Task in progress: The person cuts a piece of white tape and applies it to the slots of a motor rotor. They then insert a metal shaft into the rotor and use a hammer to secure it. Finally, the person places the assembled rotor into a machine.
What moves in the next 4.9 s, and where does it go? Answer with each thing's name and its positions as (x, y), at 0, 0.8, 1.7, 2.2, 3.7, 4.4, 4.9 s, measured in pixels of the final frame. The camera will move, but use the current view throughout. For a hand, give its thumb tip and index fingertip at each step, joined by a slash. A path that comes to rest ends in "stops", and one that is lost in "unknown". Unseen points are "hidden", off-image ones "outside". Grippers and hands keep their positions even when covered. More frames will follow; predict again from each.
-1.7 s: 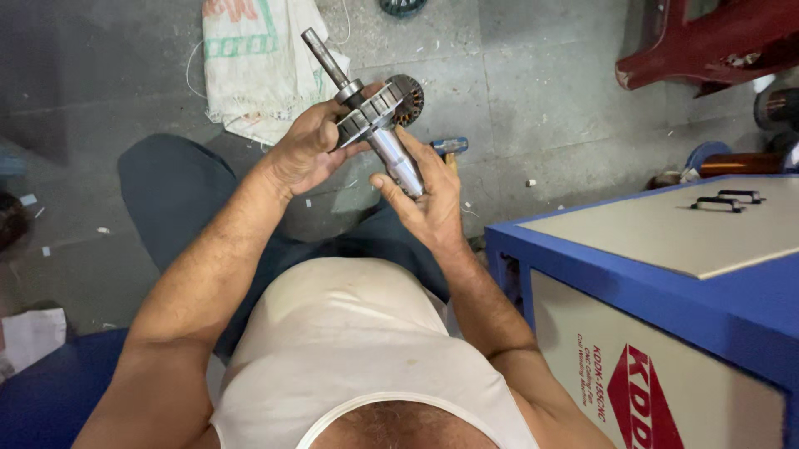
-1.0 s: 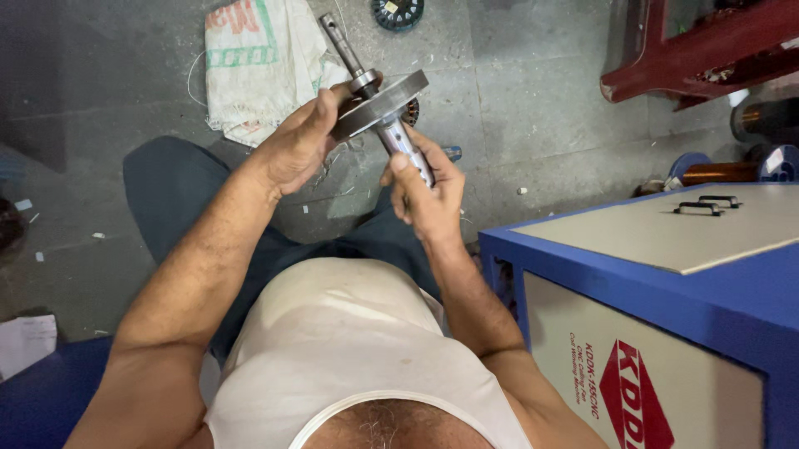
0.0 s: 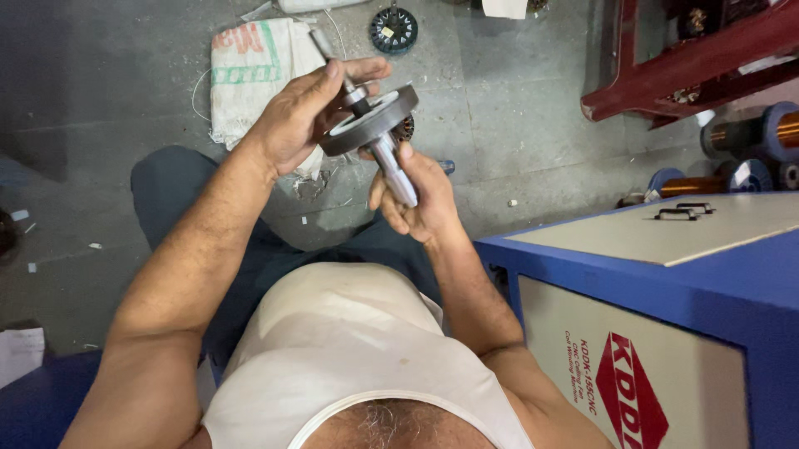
slotted motor rotor with metal shaft: (370, 121) (319, 100) hidden hidden hidden hidden hidden
left hand: (329, 67)/(376, 66) (247, 104)/(286, 71) unknown
right hand: (409, 147)/(364, 154) (304, 165)/(309, 151) unknown

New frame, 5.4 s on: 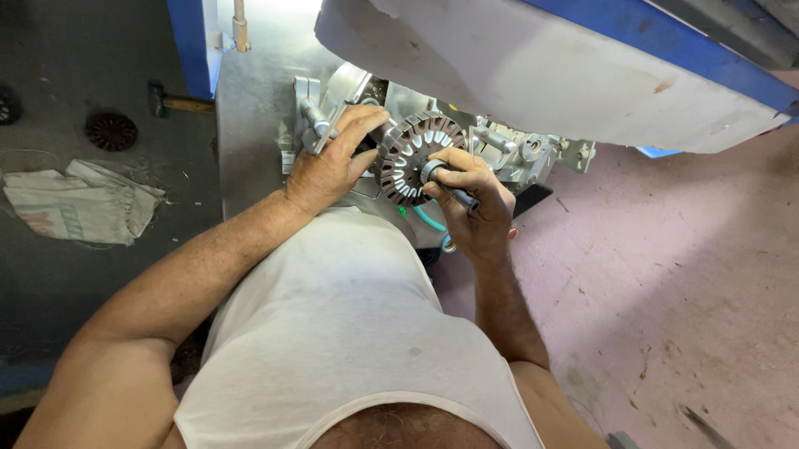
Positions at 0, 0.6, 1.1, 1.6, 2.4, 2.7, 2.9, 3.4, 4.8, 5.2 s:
slotted motor rotor with metal shaft: (422, 160) (414, 142) (403, 139) (408, 139) (408, 141) (416, 136) (410, 135) stops
L-shaped metal hex key: hidden (363, 199) (363, 199) (363, 199) (363, 199) (367, 208) (355, 187) (375, 161) (372, 144) (362, 159)
left hand: (377, 158)/(386, 116) (376, 148)/(378, 104) (371, 145)/(379, 102) (375, 146)/(383, 99) (380, 128)/(382, 101) (372, 143)/(370, 121) (367, 136)/(359, 123) (369, 130)/(374, 124) (377, 143)/(373, 138) (373, 137)/(370, 139)
right hand: (423, 187)/(444, 176) (424, 161)/(441, 150) (411, 155)/(427, 145) (373, 187)/(431, 116) (367, 179)/(432, 117) (384, 221)/(388, 209) (366, 211)/(375, 209) (381, 193)/(379, 175) (370, 175)/(368, 167) (372, 184)/(373, 184)

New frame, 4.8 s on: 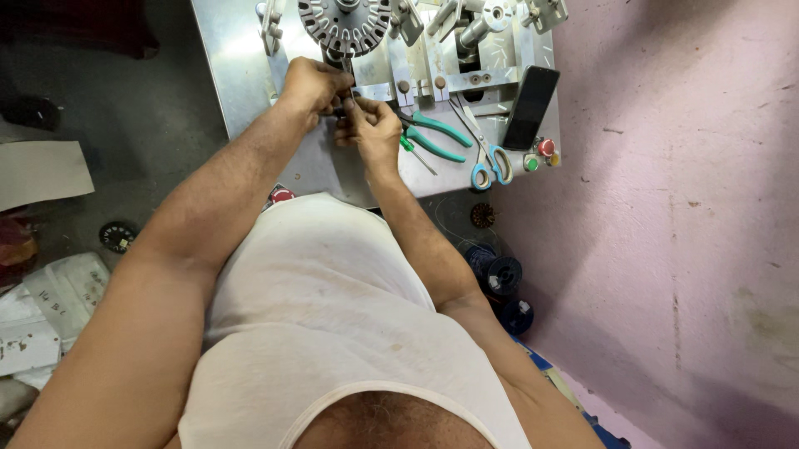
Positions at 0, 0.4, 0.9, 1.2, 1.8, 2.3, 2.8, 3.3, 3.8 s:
slotted motor rotor with metal shaft: (345, 14) (345, 14) (345, 14) (343, 11) (343, 14) outside outside stops
L-shaped metal hex key: (348, 85) (347, 104) (344, 109) (347, 130) (360, 160) stops
left hand: (350, 78)/(348, 80) (347, 77)/(347, 84) (349, 79)/(344, 86) (343, 62)/(322, 53) (342, 55)/(316, 44) (340, 61)/(330, 49) (347, 67)/(313, 39) (346, 63)/(319, 44) (345, 59)/(319, 40)
right hand: (350, 102)/(351, 103) (359, 116)/(361, 117) (350, 108)/(356, 107) (355, 144)/(366, 145) (360, 66)/(395, 4) (324, 73)/outside (317, 69)/outside (319, 68)/outside (316, 65)/outside

